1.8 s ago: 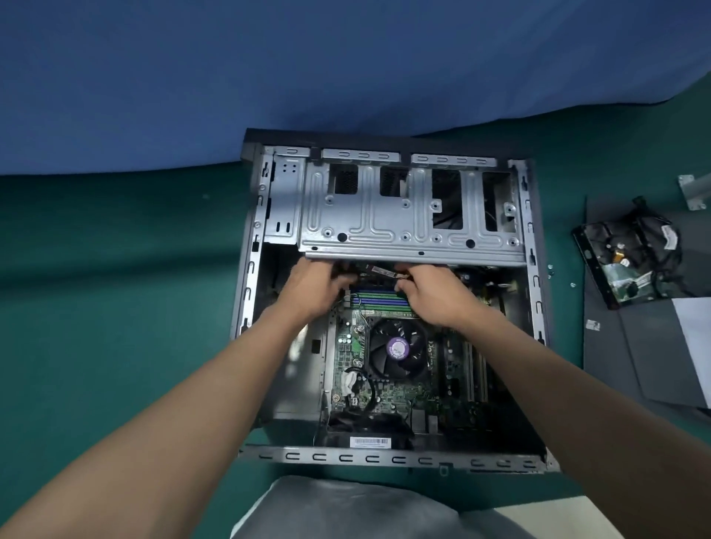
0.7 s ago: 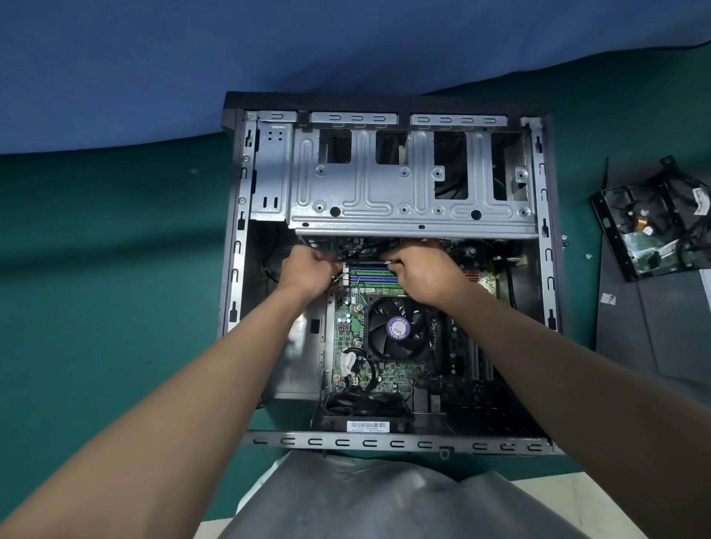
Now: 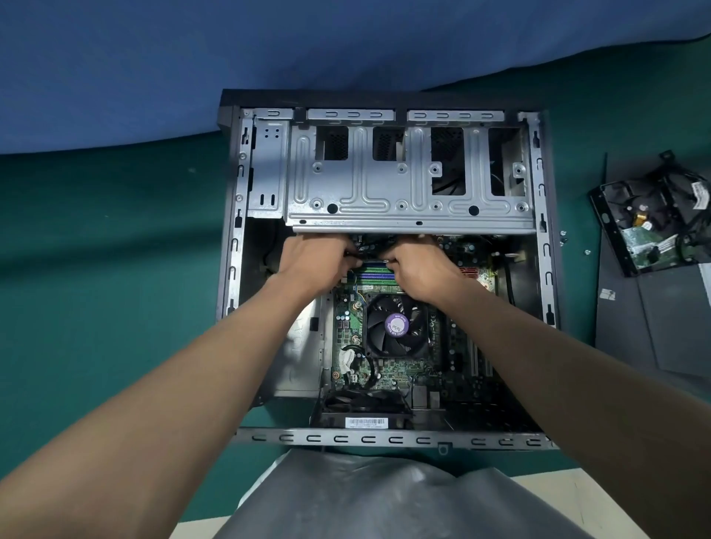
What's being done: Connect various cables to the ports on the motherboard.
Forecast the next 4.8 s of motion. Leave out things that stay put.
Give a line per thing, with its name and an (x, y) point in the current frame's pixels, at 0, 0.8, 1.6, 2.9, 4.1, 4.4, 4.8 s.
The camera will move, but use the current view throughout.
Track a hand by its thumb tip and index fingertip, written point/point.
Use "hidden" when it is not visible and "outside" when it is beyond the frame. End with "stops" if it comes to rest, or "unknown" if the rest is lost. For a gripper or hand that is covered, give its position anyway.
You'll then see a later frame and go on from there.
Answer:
RAM stick: (375, 261) (390, 261) (392, 261) stops
left hand: (358, 252)/(357, 248) (342, 257)/(345, 253) (341, 258)/(347, 262) (338, 262)/(345, 264) (339, 257)/(347, 256) (338, 256)/(348, 256) (338, 262)/(347, 267)
right hand: (400, 261)/(381, 249) (447, 259)/(433, 262) (446, 257)/(430, 261) (449, 261)/(433, 260) (446, 258)/(444, 254) (445, 263)/(442, 273) (433, 259)/(434, 265)

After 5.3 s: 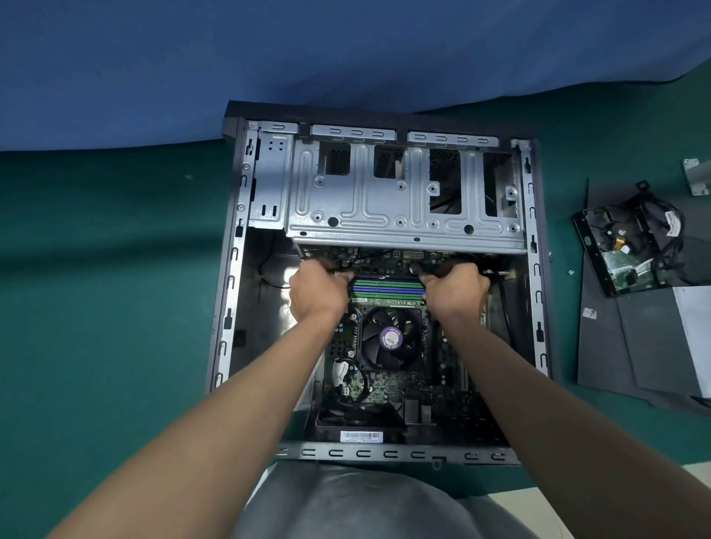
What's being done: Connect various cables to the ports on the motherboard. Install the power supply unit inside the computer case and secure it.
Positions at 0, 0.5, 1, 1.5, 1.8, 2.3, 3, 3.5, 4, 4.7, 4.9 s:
gray power supply unit: (671, 338) (671, 338) (671, 338) (671, 338) (671, 338) (681, 322) (675, 314) (695, 307) (608, 293) (629, 175) (602, 254)
left hand: (350, 268)/(340, 271) (347, 266)/(342, 275) (332, 269)/(337, 278) (416, 276)/(411, 263) (565, 309)/(546, 271) (581, 322)/(554, 264) (563, 323)/(548, 281) outside/(669, 298) outside/(592, 243) outside (655, 459)/outside
right hand: (426, 271)/(439, 279) (430, 271)/(440, 277) (425, 271)/(432, 278) (453, 283)/(446, 276) (612, 337)/(603, 330) (671, 348)/outside (683, 349)/outside outside outside outside/(669, 220) outside/(619, 254)

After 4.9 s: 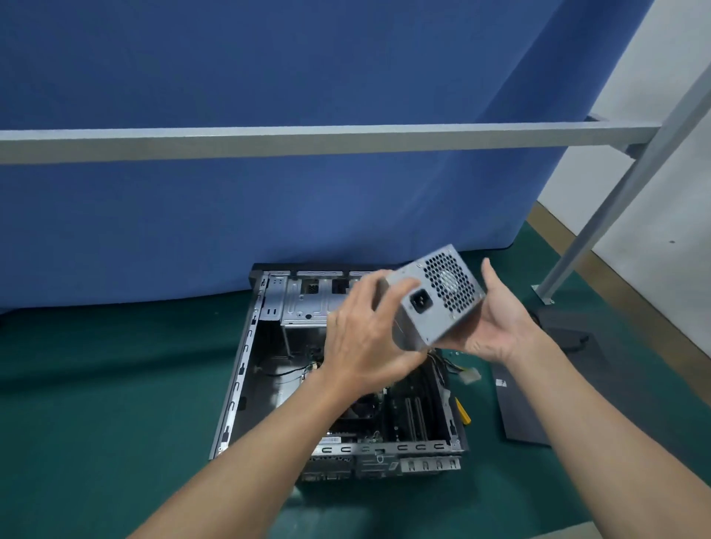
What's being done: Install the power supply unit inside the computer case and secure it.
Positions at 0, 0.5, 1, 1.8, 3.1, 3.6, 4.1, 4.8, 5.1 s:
gray power supply unit: (431, 300) (416, 338) (385, 337) (337, 362) (286, 392) (272, 393) stops
left hand: (427, 343)/(411, 275) (381, 370)/(426, 358) (274, 352)/(284, 348) (267, 379)/(281, 352) (258, 350)/(260, 350) (245, 333)/(239, 328) (234, 338)/(241, 352) (227, 428)/(230, 408) (234, 423)/(234, 405)
right hand: (481, 261)/(416, 286) (445, 310)/(427, 330) (407, 316)/(387, 318) (352, 343)/(364, 306) (251, 391)/(294, 340) (255, 425)/(273, 340) (271, 441)/(256, 342) (260, 365)/(287, 346) (266, 356)/(280, 348)

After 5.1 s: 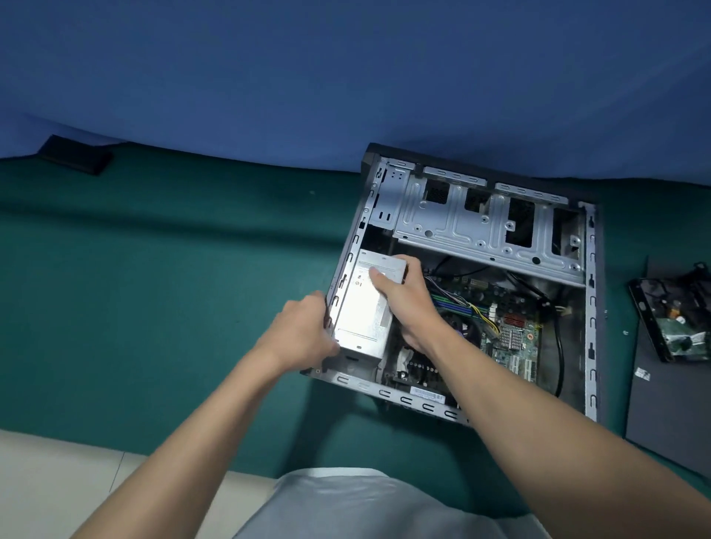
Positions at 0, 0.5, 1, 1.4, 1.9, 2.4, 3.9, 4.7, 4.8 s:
gray power supply unit: (369, 303) (367, 311) (364, 309) (363, 320) (360, 325) stops
left hand: (330, 340)/(331, 318) (355, 260)/(344, 269) (350, 258)/(343, 268) (351, 257)/(343, 269) (349, 258)/(350, 270) (352, 258)/(351, 268) (348, 258)/(351, 269) (351, 256)/(347, 273) (352, 258)/(345, 272)
right hand: (370, 271)/(386, 263) (386, 243)/(377, 284) (382, 242)/(382, 263) (371, 245)/(388, 294) (365, 246)/(378, 282) (364, 255)/(379, 288) (373, 251)/(380, 283) (385, 258)/(383, 283) (384, 258)/(382, 282)

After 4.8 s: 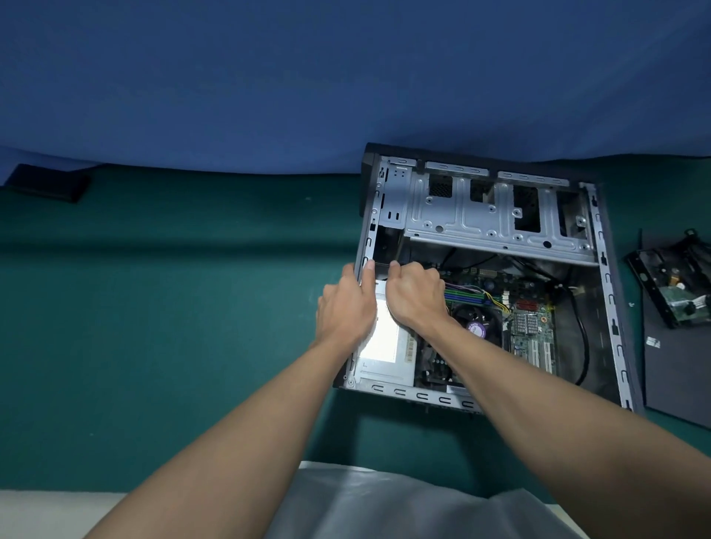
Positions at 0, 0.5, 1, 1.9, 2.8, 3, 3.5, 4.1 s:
multicolored main power cable: (491, 298) (457, 283) (475, 296) (462, 278) (462, 284) (463, 281) (421, 279) hidden
left hand: (368, 261)/(358, 276) (379, 268)/(351, 270) (434, 244)/(428, 214) (436, 245)/(426, 216) (435, 247)/(428, 218) (434, 244)/(425, 218) (494, 282)/(485, 274) (495, 268)/(490, 259)
right hand: (398, 257)/(396, 282) (470, 270)/(466, 286) (499, 305)/(489, 294) (503, 276)/(498, 267) (492, 278)/(488, 288) (502, 286)/(490, 285) (580, 241)/(589, 229) (582, 230)/(604, 226)

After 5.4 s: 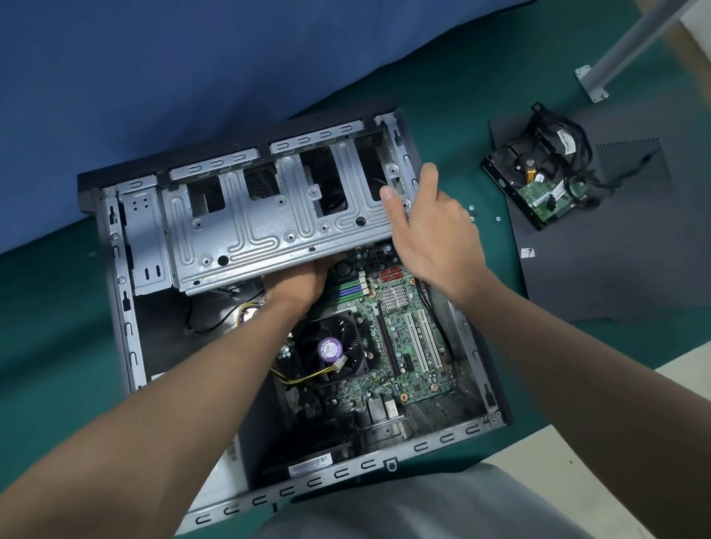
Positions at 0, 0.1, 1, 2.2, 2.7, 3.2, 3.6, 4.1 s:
multicolored main power cable: hidden (247, 311) (255, 310) (303, 283) stops
yellow and black CPU power cable: (306, 378) (306, 378) (306, 378) (282, 386) (277, 391) (279, 379) (279, 375) (287, 367)
right hand: (390, 190)/(426, 167) (386, 193)/(428, 166) (383, 192)/(433, 156) (308, 423)/(307, 415) (292, 427)/(283, 422) (308, 397)/(302, 394) (302, 404)/(306, 411) (284, 402)/(300, 389)

